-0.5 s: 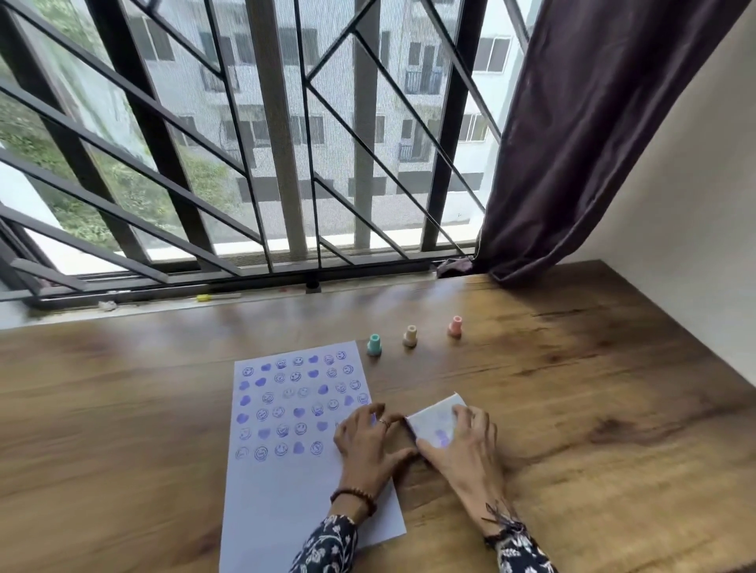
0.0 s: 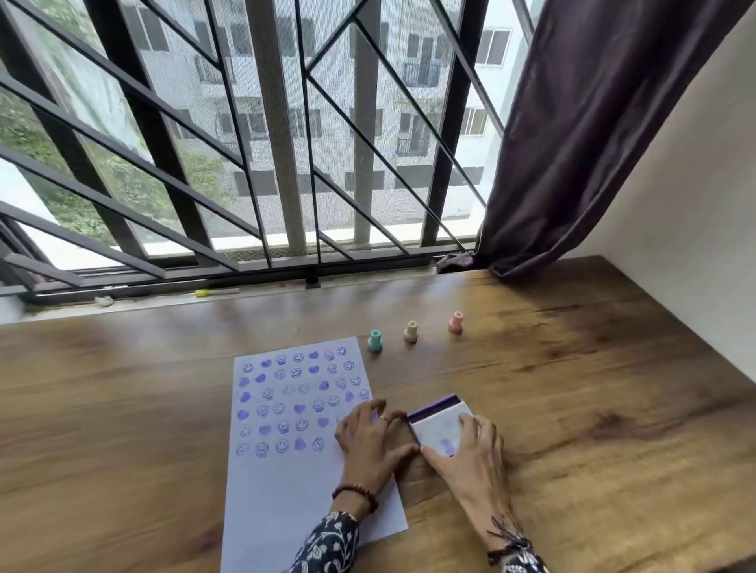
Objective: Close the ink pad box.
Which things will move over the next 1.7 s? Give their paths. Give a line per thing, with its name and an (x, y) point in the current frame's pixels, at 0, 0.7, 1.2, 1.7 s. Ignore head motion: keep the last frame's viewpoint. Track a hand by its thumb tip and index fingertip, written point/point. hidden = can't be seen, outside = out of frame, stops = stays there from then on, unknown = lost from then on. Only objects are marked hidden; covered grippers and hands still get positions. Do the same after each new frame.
white ink pad box: (442, 428) (439, 423) (449, 414) (495, 357)
left hand: (420, 442)/(406, 410) (419, 440)/(406, 409) (430, 442)/(419, 415) (480, 372)/(472, 358)
right hand: (422, 446)/(460, 415) (421, 437)/(453, 405) (471, 432)/(476, 413) (516, 373)/(518, 361)

